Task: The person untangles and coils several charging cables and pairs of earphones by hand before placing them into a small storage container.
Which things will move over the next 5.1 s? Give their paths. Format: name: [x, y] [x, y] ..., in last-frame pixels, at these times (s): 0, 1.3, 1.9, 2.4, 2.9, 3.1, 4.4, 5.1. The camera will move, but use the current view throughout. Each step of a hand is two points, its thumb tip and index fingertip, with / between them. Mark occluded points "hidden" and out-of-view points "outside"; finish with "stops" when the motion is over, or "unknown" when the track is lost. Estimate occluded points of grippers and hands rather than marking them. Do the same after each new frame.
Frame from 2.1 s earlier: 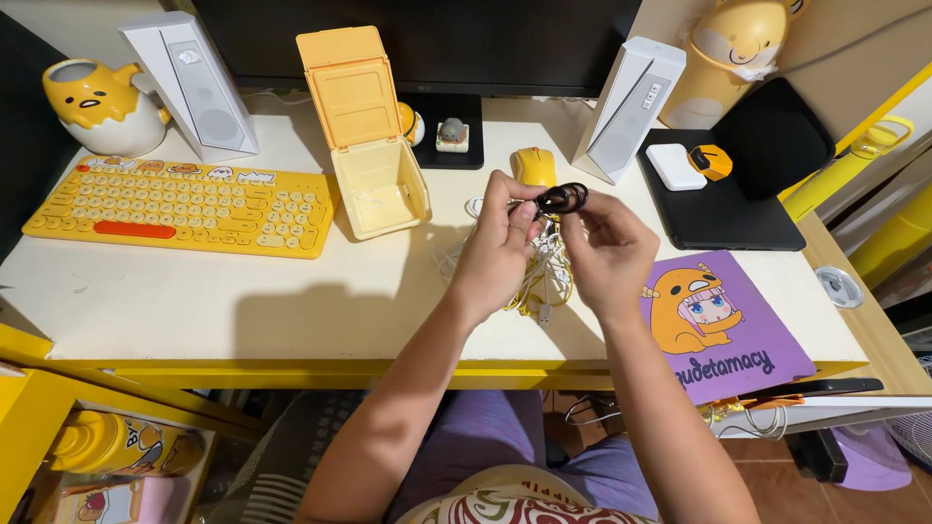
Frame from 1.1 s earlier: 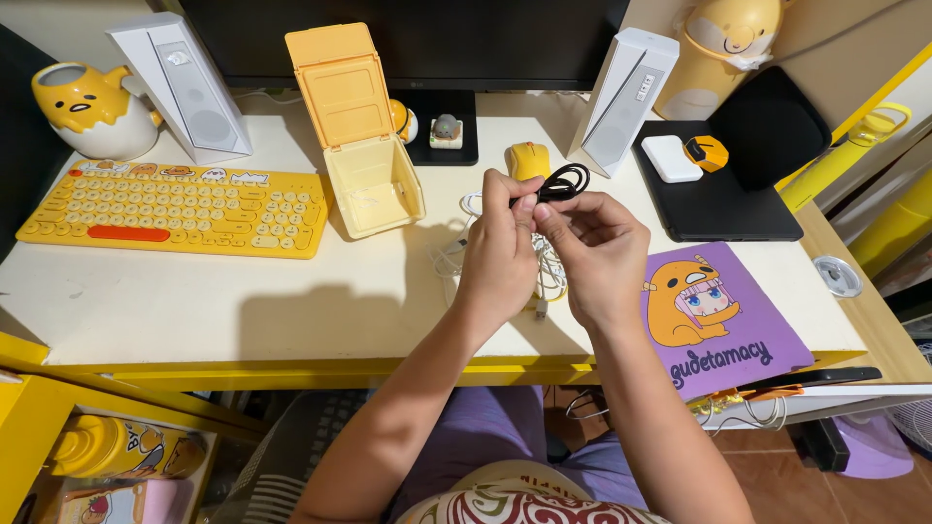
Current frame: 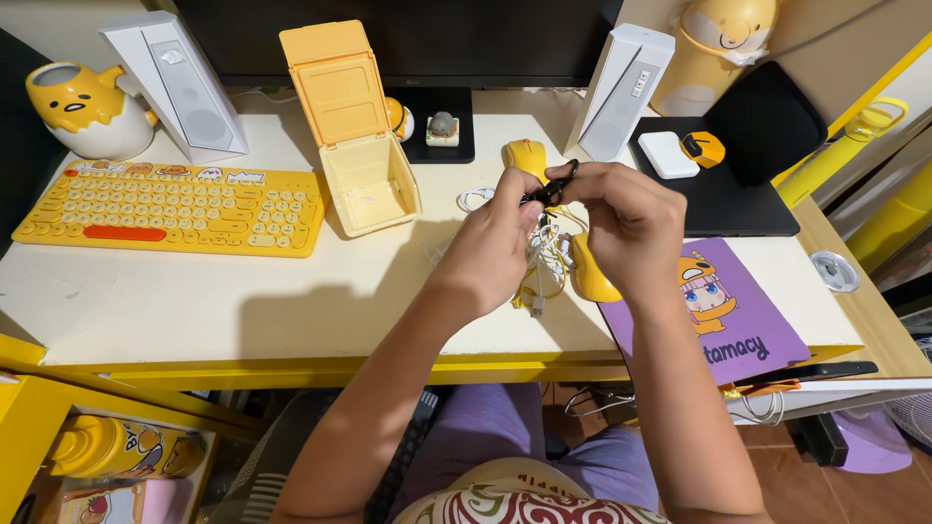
black coiled cable: [552, 188] [556, 182] [554, 184] [562, 186] [566, 200] [523, 178] [523, 179] [546, 184]
left hand: [536, 205]/[531, 193] [534, 198]/[532, 194] [540, 193]/[546, 199] [551, 202]/[555, 218] [553, 220]/[543, 212] [515, 193]/[511, 207] [517, 194]/[512, 208] [539, 210]/[528, 206]
right hand: [586, 192]/[566, 192] [563, 201]/[575, 189] [561, 216]/[580, 218] [574, 220]/[579, 212] [571, 222]/[562, 232] [544, 213]/[545, 211] [547, 206]/[540, 210] [557, 207]/[560, 207]

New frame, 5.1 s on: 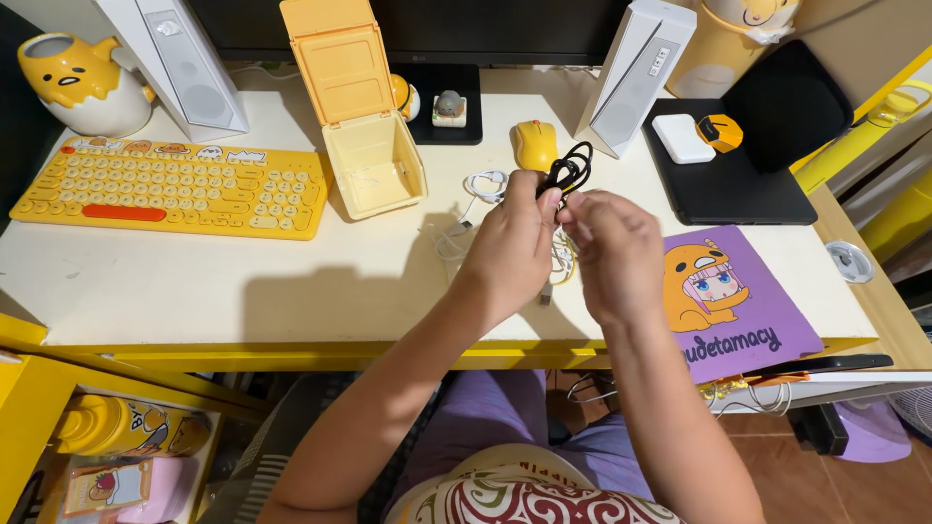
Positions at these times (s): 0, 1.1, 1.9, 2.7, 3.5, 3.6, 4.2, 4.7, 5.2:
black coiled cable: [565, 172] [561, 169] [547, 169] [554, 182] [524, 182] [487, 151] [291, 94] [289, 97] [325, 127]
left hand: [557, 199]/[545, 194] [556, 196]/[541, 191] [537, 185]/[525, 179] [530, 184]/[543, 189] [497, 202]/[502, 182] [469, 179]/[468, 161] [307, 110]/[315, 127] [320, 111]/[310, 135] [387, 165]/[381, 157]
right hand: [576, 196]/[579, 196] [568, 199]/[574, 201] [550, 187]/[564, 146] [578, 165]/[568, 147] [549, 155]/[533, 151] [547, 139]/[533, 126] [355, 181]/[349, 175] [372, 193]/[367, 169] [475, 177]/[470, 149]

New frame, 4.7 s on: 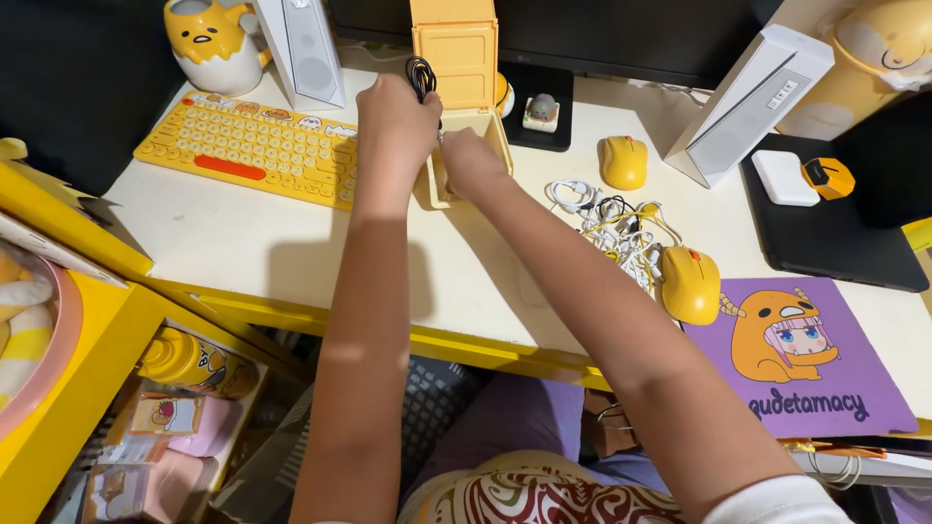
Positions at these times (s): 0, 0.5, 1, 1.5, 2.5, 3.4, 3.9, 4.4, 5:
black coiled cable: [421, 80] [452, 112] [482, 142] [510, 171] stops
white charging cable: [571, 194] [584, 199] [591, 190] [597, 182] [624, 158] [657, 226] [654, 165] [694, 143] [639, 200]
left hand: [435, 96]/[420, 118] [477, 157]/[472, 147] [482, 160]/[476, 153] [576, 166]/[580, 166] [606, 148]/[597, 136] [575, 259]/[583, 255] [660, 180]/[651, 185] [624, 175]/[640, 169] [619, 207]/[612, 209]
right hand: [456, 181]/[455, 157] [576, 183]/[575, 153] [543, 195]/[542, 178] [611, 181]/[603, 165] [657, 142]/[655, 151] [863, 105]/[792, 146] [771, 147]/[724, 189] [706, 165]/[682, 158] [655, 203]/[651, 215]

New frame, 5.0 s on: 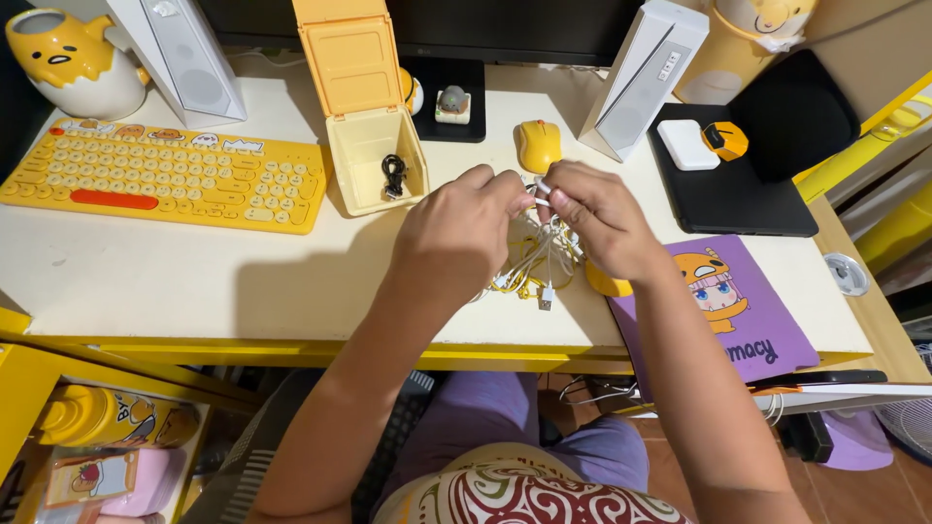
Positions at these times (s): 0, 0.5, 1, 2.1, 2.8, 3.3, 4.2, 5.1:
black coiled cable: [393, 175] [393, 175] [393, 175] [393, 175] [393, 175] [393, 175] [393, 175] [434, 197]
white charging cable: [537, 192] [547, 172] [541, 169] [510, 193] [507, 122] [451, 157] [393, 195] [406, 211]
left hand: [518, 202]/[512, 204] [521, 155]/[544, 163] [538, 185]/[540, 160] [490, 145]/[533, 160] [508, 135]/[501, 163] [404, 145]/[375, 132] [381, 192]/[388, 184] [391, 205]/[398, 194]
right hand: [553, 193]/[553, 205] [561, 193]/[551, 205] [531, 183]/[518, 181] [511, 214]/[513, 199] [491, 158]/[492, 129] [428, 163]/[413, 136] [463, 179]/[433, 177] [478, 178]/[447, 190]

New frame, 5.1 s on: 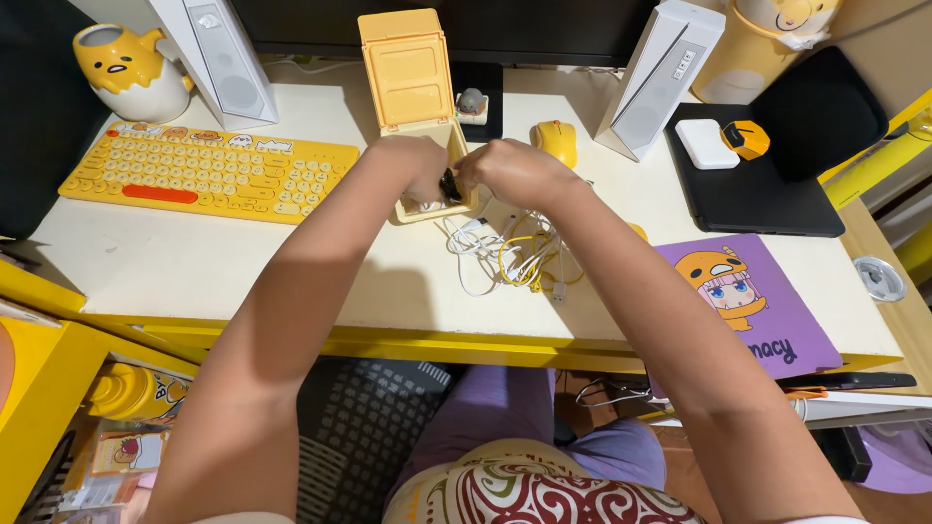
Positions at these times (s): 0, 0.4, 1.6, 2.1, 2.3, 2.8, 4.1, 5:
white charging cable: [428, 205] hidden [423, 197] [423, 203] [419, 205] hidden [414, 211] [404, 207]
left hand: [414, 199]/[421, 189] [427, 194]/[435, 184] [417, 184]/[424, 163] [417, 165]/[431, 152] [420, 168]/[424, 157] [419, 177]/[420, 167] [416, 206]/[426, 196] [422, 219]/[413, 197]
right hand: [497, 174]/[467, 186] [506, 177]/[461, 189] [506, 184]/[465, 194] [470, 189]/[456, 196] [456, 194]/[440, 204] [454, 201]/[443, 212] [467, 193]/[439, 197] [547, 206]/[542, 200]

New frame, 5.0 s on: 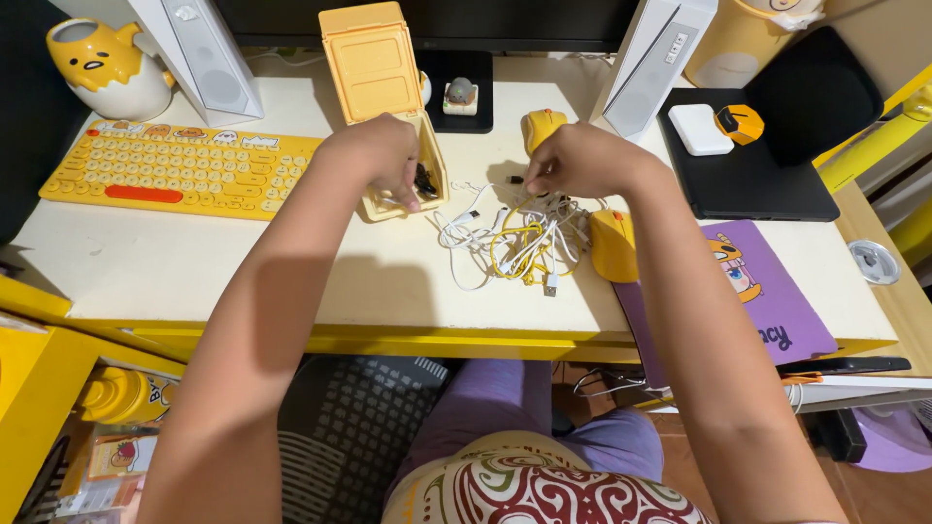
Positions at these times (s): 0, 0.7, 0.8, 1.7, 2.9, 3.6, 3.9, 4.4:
white charging cable: [387, 199] hidden hidden [393, 179] stops
tangle of white and yellow cables and earphones: [521, 239] [521, 239] [521, 239] [535, 245] [546, 216] [537, 245] stops
short black cable: [524, 183] [524, 183] [524, 183] [524, 183] hidden [543, 178] [554, 161] [559, 137]
left hand: [409, 212]/[399, 189] [434, 197]/[408, 161] [444, 197]/[413, 142] [512, 215]/[483, 191] [536, 148]/[546, 165] [536, 176]/[533, 164] [562, 145]/[547, 133] [557, 124]/[548, 121]
right hand: [536, 193]/[531, 188] [596, 186]/[587, 181] [605, 184]/[594, 180] [539, 230]/[527, 223] [579, 210]/[569, 188] [550, 184]/[542, 161] [557, 156]/[553, 132] [576, 138]/[574, 144]

